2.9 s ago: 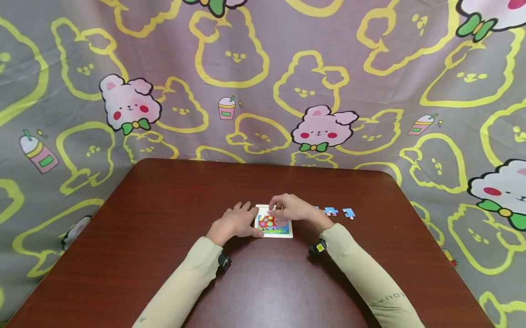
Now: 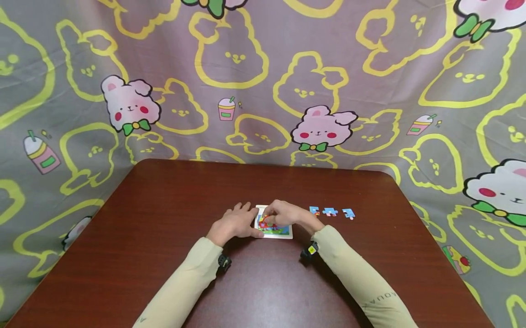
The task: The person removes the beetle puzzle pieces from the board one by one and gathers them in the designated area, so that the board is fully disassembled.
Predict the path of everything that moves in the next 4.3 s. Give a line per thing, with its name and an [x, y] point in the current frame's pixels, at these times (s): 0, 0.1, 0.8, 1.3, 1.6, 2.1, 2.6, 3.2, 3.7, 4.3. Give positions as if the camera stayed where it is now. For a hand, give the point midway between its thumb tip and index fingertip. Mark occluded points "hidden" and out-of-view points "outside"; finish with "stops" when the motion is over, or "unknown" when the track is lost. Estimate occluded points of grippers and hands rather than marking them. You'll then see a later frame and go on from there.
red, yellow and blue puzzle piece: [263, 218] [263, 218] [278, 212] [293, 212] [300, 214] [309, 219] [316, 224] stops
right hand: [267, 223] [267, 223] [280, 217] [294, 215] [301, 216] [311, 219] [318, 224] [319, 224] [315, 223] [296, 215]

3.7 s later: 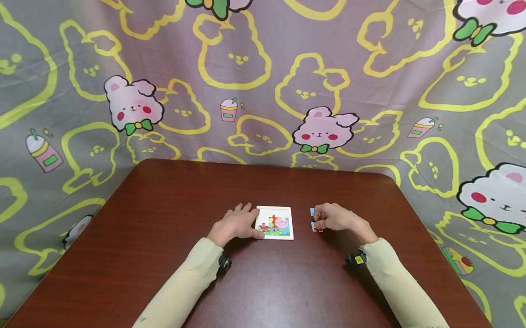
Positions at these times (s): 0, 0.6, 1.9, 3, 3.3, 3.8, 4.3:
red and yellow puzzle piece: [274, 220] [274, 220] [274, 220] [273, 220] [273, 220] [274, 219] [283, 215]
right hand: [316, 225] [297, 216] [277, 223] [277, 223] [277, 223] [276, 219] [286, 215]

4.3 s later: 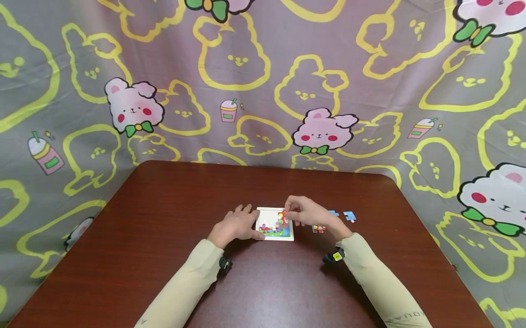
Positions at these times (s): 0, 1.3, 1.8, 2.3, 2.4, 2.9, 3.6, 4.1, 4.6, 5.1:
red and yellow puzzle piece: [283, 216] [317, 217] [330, 222] [335, 228] stops
right hand: [285, 216] [321, 215] [333, 220] [337, 225] [337, 226] [333, 224] [314, 217] [302, 217] [292, 220] [288, 222]

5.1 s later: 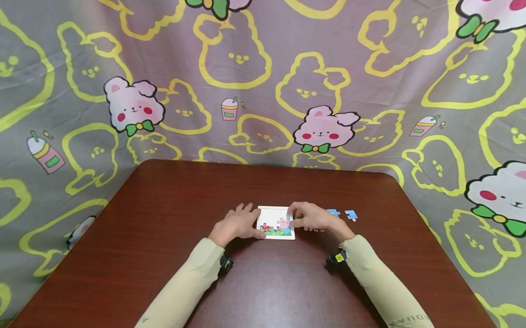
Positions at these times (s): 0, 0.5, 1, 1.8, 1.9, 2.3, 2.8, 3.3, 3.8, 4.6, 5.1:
pink and blue puzzle piece: [284, 221] [284, 221] [284, 221] [285, 220] [285, 220] [284, 218] [299, 212] [317, 210] [334, 213] [352, 221] [355, 227]
right hand: [289, 221] [287, 224] [287, 223] [284, 225] [284, 225] [284, 222] [299, 215] [317, 212] [334, 214] [352, 222] [354, 227]

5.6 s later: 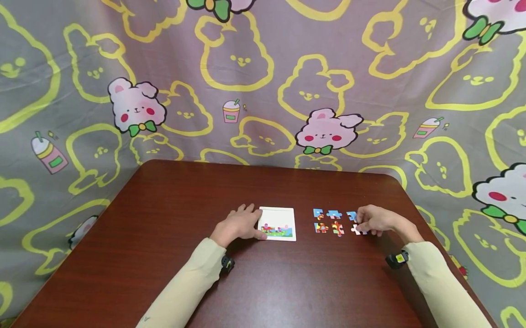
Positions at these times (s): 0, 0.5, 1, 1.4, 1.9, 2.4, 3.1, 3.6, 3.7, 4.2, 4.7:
right hand: [358, 228] [357, 229] [350, 222] [334, 218] [315, 219] [297, 222] [280, 227] [272, 229] stops

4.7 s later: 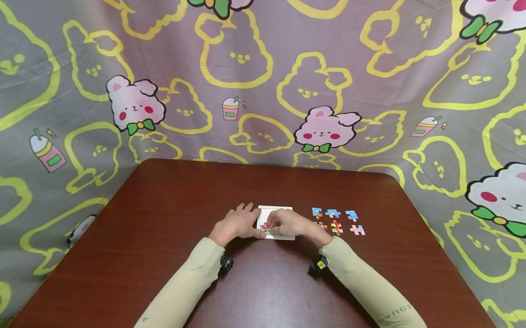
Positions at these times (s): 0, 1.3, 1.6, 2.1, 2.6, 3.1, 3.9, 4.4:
green and pink corner puzzle piece: [265, 228] [265, 227] [265, 226] [276, 225] [292, 224] [304, 228] [321, 239] [323, 243]
right hand: [270, 230] [269, 228] [269, 226] [279, 223] [294, 223] [307, 226] [324, 236] [324, 239]

